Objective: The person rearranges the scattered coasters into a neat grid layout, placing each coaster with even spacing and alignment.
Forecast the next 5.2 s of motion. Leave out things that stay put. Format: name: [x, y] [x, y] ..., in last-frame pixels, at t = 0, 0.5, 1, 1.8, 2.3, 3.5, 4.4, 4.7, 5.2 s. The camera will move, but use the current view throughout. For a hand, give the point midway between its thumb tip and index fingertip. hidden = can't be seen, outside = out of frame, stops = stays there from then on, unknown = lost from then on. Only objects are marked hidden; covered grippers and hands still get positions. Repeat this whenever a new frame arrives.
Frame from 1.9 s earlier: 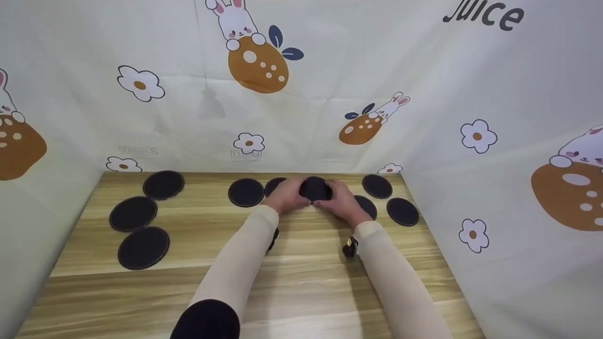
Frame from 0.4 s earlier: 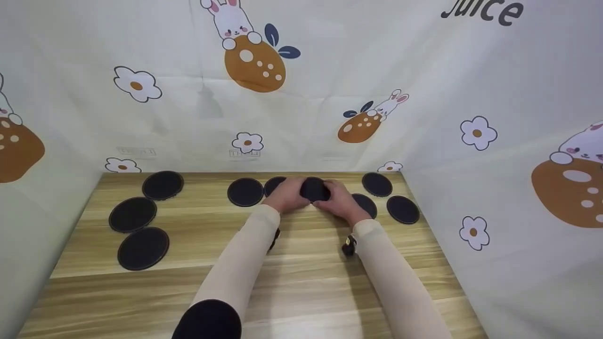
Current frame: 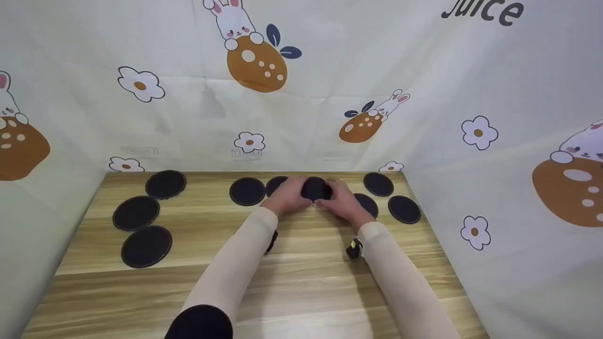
left hand: [307, 194] [299, 206] [274, 227] [255, 233] [240, 220] stops
right hand: [317, 193] [316, 212] [319, 223] [320, 229] [321, 233] [341, 220] [354, 209] stops

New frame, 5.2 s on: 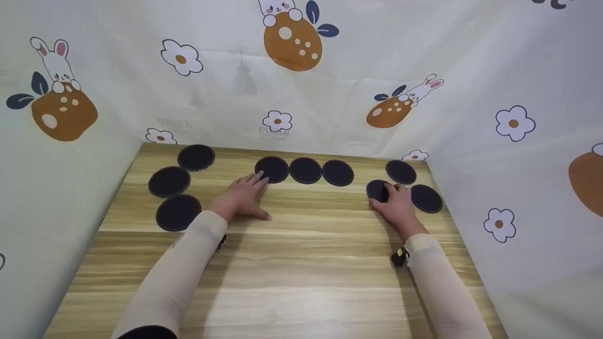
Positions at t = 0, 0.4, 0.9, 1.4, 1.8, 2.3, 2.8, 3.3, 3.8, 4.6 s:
round black coaster: [381, 192] [376, 193] [355, 197] [344, 200] stops
right hand: [375, 194] [371, 195] [350, 201] [338, 203] [336, 203] [334, 204] [335, 204] [334, 204] [334, 204] [346, 202]

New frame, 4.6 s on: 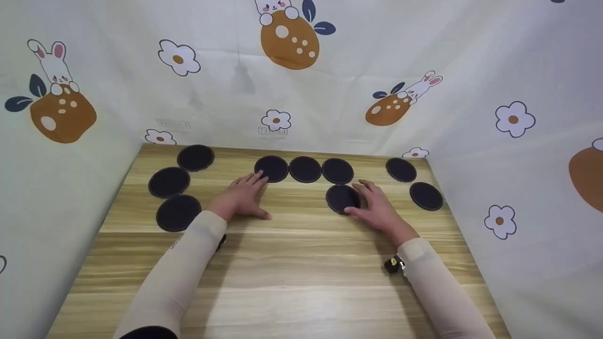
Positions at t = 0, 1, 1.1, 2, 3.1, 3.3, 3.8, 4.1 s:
round black coaster: [426, 196] [424, 194] [425, 194] [426, 194] [408, 191] [405, 189] [397, 188] [389, 187]
right hand: [346, 200] [419, 195] [420, 197] [421, 199] [405, 193] [402, 191] [393, 190] [387, 190]

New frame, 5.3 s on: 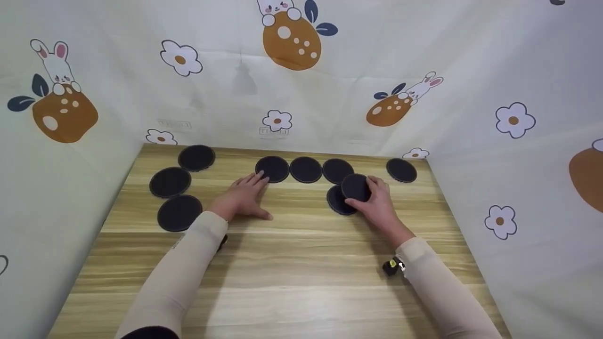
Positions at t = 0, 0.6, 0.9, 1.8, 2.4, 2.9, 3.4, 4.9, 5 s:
round black coaster: [356, 188] [335, 187] [326, 188] [313, 187] [306, 195] stops
right hand: [353, 191] [333, 190] [323, 191] [309, 191] [304, 197] [302, 200] [303, 201] [340, 192] [341, 193]

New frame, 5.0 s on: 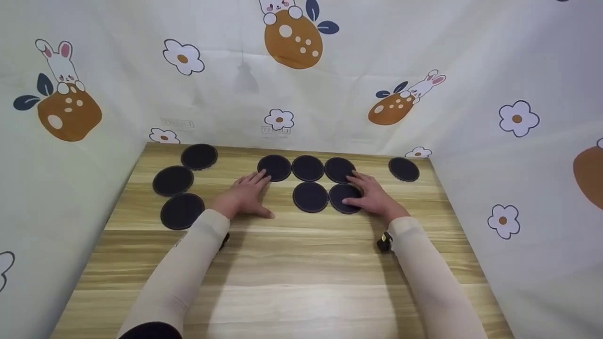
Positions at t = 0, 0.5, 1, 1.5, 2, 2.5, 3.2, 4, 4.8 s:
round black coaster: [183, 211] [183, 211] [183, 211] [183, 211] [183, 211] [183, 211] [184, 210] [185, 209] [211, 202]

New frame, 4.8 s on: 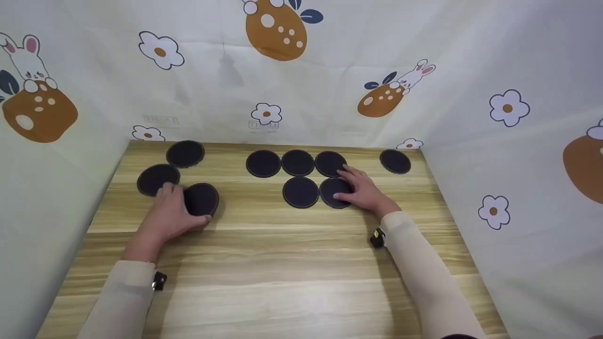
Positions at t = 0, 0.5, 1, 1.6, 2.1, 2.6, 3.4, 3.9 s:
round black coaster: [199, 201] [229, 193] [251, 189] [262, 187] [263, 188] stops
left hand: [194, 207] [221, 199] [245, 193] [255, 190] [257, 190] [256, 194] stops

